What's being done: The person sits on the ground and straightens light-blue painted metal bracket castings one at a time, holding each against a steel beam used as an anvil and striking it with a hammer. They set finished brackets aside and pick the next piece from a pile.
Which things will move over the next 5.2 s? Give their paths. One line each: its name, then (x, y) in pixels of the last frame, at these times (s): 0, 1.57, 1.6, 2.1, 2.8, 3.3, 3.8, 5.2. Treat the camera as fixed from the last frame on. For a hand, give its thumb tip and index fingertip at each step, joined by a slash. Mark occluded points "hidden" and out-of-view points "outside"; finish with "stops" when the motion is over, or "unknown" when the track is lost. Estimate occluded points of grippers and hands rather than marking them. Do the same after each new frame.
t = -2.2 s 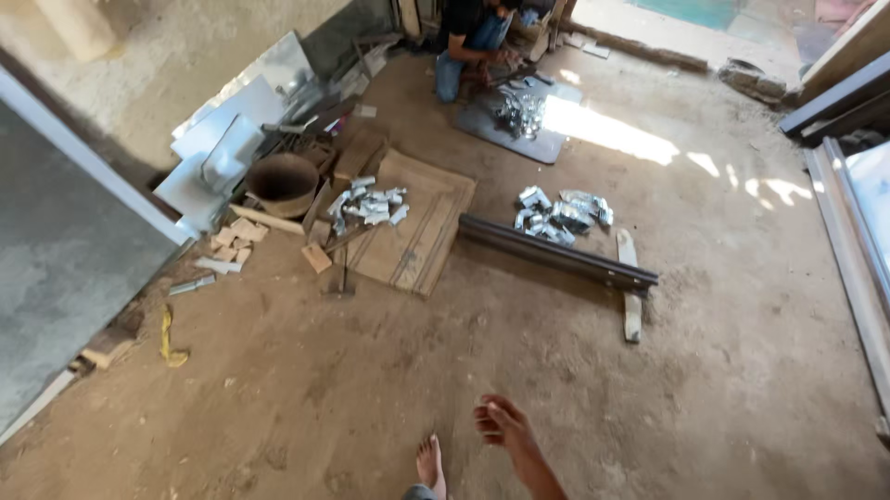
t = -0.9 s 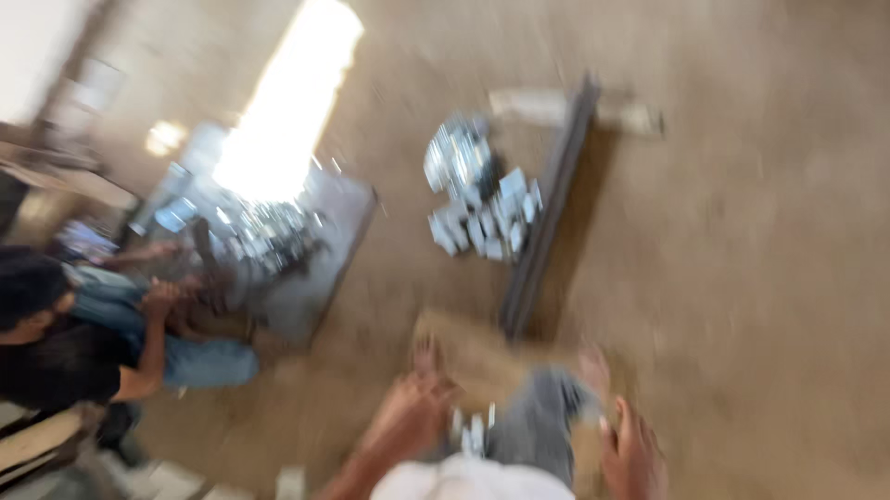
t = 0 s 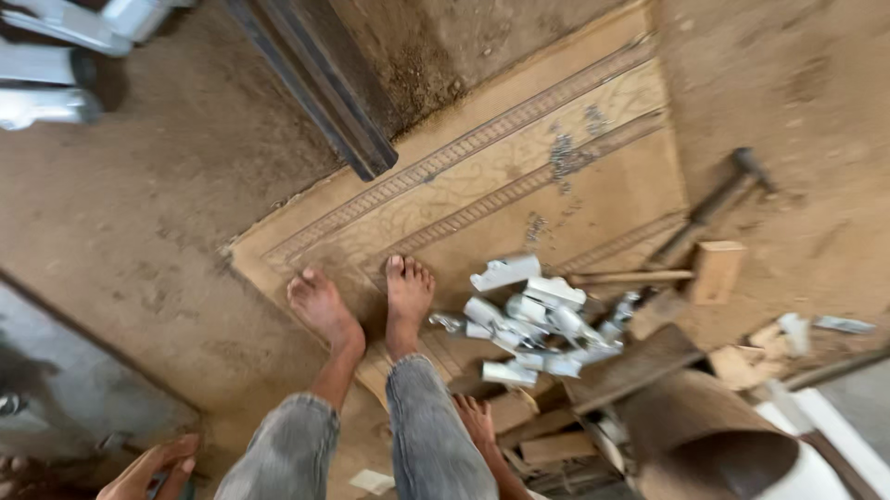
steel hammer with wooden handle: (716, 199) (716, 199) (716, 199) (716, 199) (544, 197) (375, 257) stops
light-blue metal bracket: hidden hidden hidden (128, 45) (128, 45) (128, 45) (144, 39) (334, 223)
light-blue metal bracket: (506, 272) (578, 248) (580, 263) stops
left hand: (197, 433)/(195, 420) (181, 220)/(183, 206) (179, 218)/(181, 204) (126, 341)/(116, 321) (159, 31)/outside (167, 75)/(111, 27) (135, 55)/outside (354, 205)/(342, 150)
right hand: (429, 368)/(429, 358) (507, 300)/(524, 277) (513, 303)/(530, 279) (709, 209)/(731, 193) (548, 243)/(559, 241) (520, 208)/(528, 194) (542, 206)/(549, 204) (342, 175)/(345, 161)

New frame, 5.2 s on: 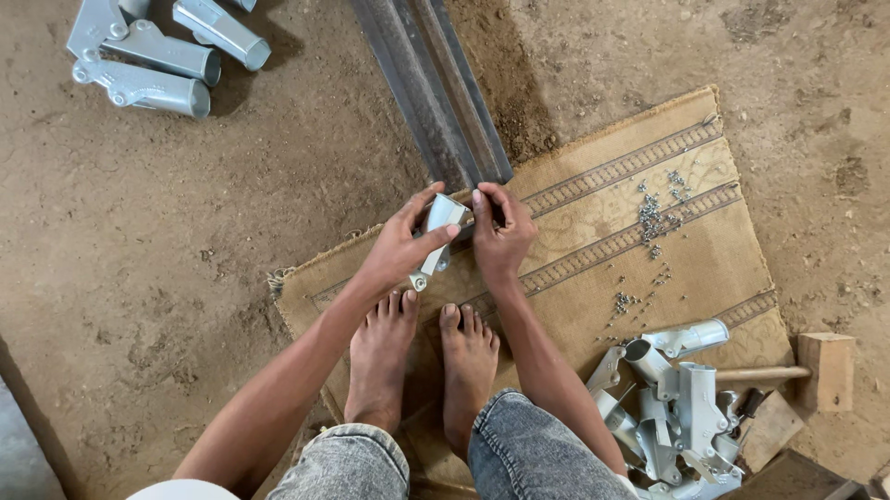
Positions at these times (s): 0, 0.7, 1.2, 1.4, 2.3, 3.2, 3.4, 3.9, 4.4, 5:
steel hammer with wooden handle: (493, 268) (493, 268) (493, 268) (493, 268) (485, 257) (548, 257) (623, 299) (577, 279) (544, 257) (557, 245)
light-blue metal bracket: (439, 236) (447, 267) (440, 278) (441, 318) (445, 231) (465, 223) stops
left hand: (456, 228)/(442, 183) (467, 276)/(459, 242) (459, 291)/(452, 257) (470, 329)/(468, 303) (462, 236)/(442, 201) (489, 218)/(465, 190) (490, 212)/(477, 183) (488, 221)/(464, 196) (493, 212)/(477, 183) (482, 211)/(469, 170)
right hand: (472, 171)/(478, 157) (489, 202)/(490, 181) (480, 187)/(478, 166) (483, 292)/(466, 278) (485, 283)/(508, 261) (561, 313)/(576, 304) (579, 337)/(590, 328) (563, 323)/(571, 316) (560, 320)/(581, 306) (549, 282)/(571, 286)

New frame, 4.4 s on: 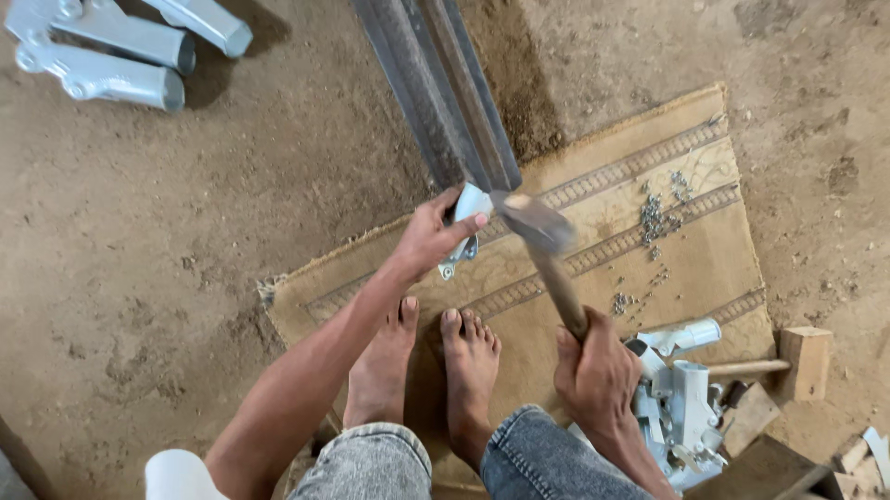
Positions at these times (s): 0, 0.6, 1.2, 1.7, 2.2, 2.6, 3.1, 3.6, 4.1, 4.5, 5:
steel hammer with wooden handle: (551, 267) (567, 263) (659, 366) (542, 282) stops
light-blue metal bracket: (467, 222) (471, 220) (473, 223) (476, 266) (453, 283) (432, 342) (448, 356) (438, 233) (435, 226) (435, 223) (426, 216)
left hand: (494, 212)/(475, 179) (483, 212)/(468, 166) (481, 217)/(467, 172) (495, 284)/(476, 213) (487, 304)/(463, 241) (458, 296)/(434, 269) (442, 371)/(476, 329) (457, 253)/(457, 206) (452, 245)/(454, 202) (452, 242)/(458, 197) (444, 245)/(454, 196)
right hand: (560, 324)/(580, 309) (552, 288)/(573, 291) (477, 302)/(490, 283) (514, 295)/(519, 270) (473, 301)/(475, 289) (467, 350)/(471, 344) (489, 341)/(482, 352) (547, 276)/(549, 278) (548, 273)/(550, 264) (546, 265)/(549, 254) (486, 168)/(487, 157)

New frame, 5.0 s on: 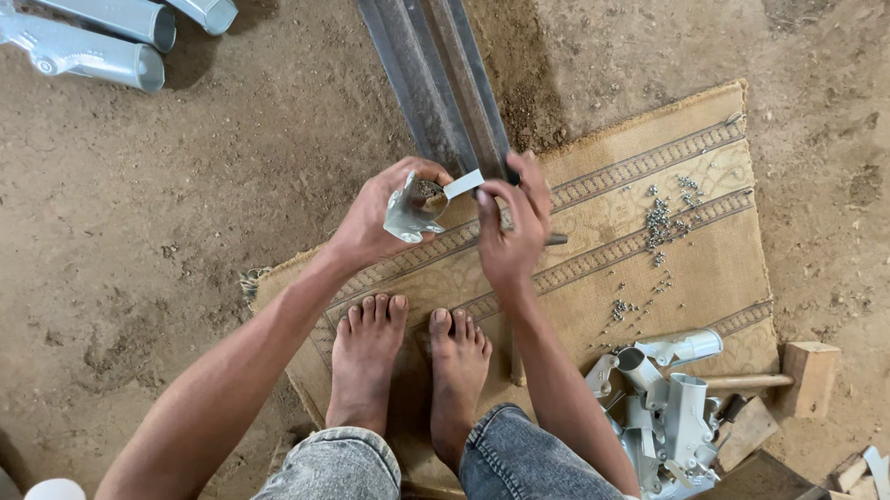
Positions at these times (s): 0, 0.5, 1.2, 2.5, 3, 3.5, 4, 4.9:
steel hammer with wooden handle: (519, 299) (538, 298) (660, 401) (518, 276) stops
light-blue metal bracket: (420, 207) (435, 212) (439, 211) outside outside hidden hidden hidden
light-blue metal bracket: (83, 54) (83, 54) (83, 54) (83, 54) (107, 43) (366, 199) (424, 221) (437, 377)
left hand: (434, 239)/(446, 188) (448, 233)/(453, 187) (444, 232)/(453, 189) outside (123, 50)/(123, 1) (363, 192)/(357, 151) (435, 229)/(412, 180) (460, 387)/(457, 356)
right hand: (477, 160)/(479, 148) (534, 317)/(544, 313) (572, 367)/(578, 346) (607, 261)/(618, 264) (638, 276)/(640, 289) (631, 276)/(631, 269) (469, 163)/(468, 146) (482, 347)/(476, 343)

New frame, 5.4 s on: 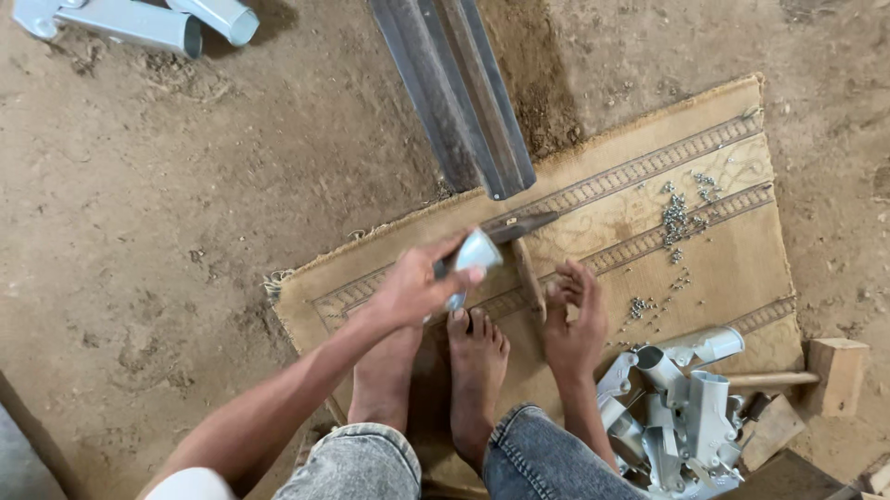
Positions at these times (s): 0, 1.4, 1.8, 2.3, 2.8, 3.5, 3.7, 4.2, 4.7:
steel hammer with wooden handle: (526, 267) (526, 267) (526, 267) (526, 267) (544, 297) (587, 295) (630, 307) (692, 413) (547, 264)
light-blue metal bracket: (469, 264) (485, 321) (484, 330) (481, 308) (480, 228) (484, 220) stops
left hand: (483, 276)/(472, 224) (498, 337)/(491, 283) (503, 342)/(468, 326) (492, 315)/(479, 271) (486, 228)/(470, 192) (493, 215)/(472, 182) (497, 213)/(472, 177) (499, 213)/(474, 179) (492, 219)/(468, 186)
right hand: (538, 279)/(555, 252) (576, 314)/(538, 286) (561, 281)/(510, 324) (581, 278)/(552, 265) (527, 326)/(535, 306) (569, 333)/(580, 331) (587, 361)/(589, 357) (569, 338)/(583, 330) (549, 325)/(567, 317)

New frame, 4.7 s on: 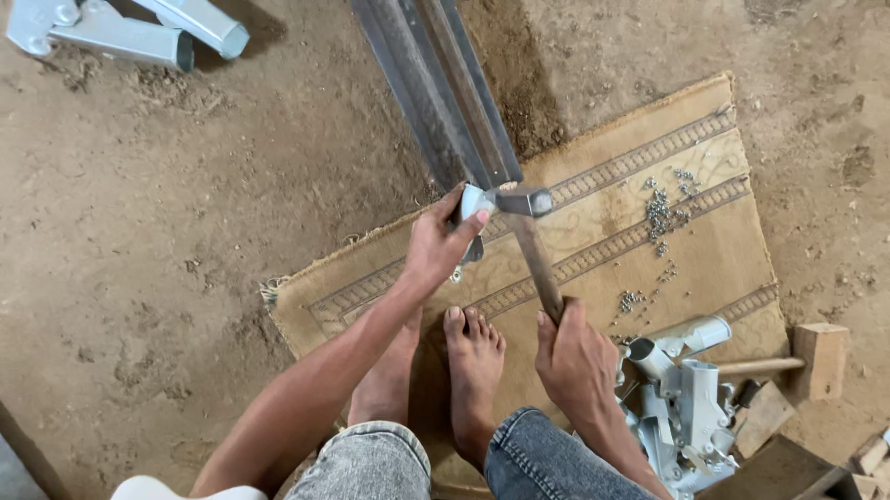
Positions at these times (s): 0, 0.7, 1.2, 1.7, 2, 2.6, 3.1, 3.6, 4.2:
steel hammer with wooden handle: (535, 257) (534, 278) (533, 292) (548, 285) stops
light-blue metal bracket: (471, 219) (477, 218) (470, 223) (462, 297) (467, 303) (464, 312) (428, 381) (464, 285) (446, 217)
left hand: (481, 219)/(457, 188) (478, 212)/(465, 175) (489, 214)/(471, 163) (488, 291)/(464, 243) (494, 316)/(479, 255) (494, 320)/(482, 264) (465, 338)/(409, 302) (476, 312)/(491, 266) (462, 217)/(469, 190)
right hand: (541, 320)/(559, 312) (465, 317)/(471, 300) (524, 314)/(532, 316) (473, 301)/(480, 285) (475, 311)/(476, 304) (479, 319)/(473, 316) (467, 380)/(475, 394) (620, 254)/(616, 251) (497, 197)/(495, 192)

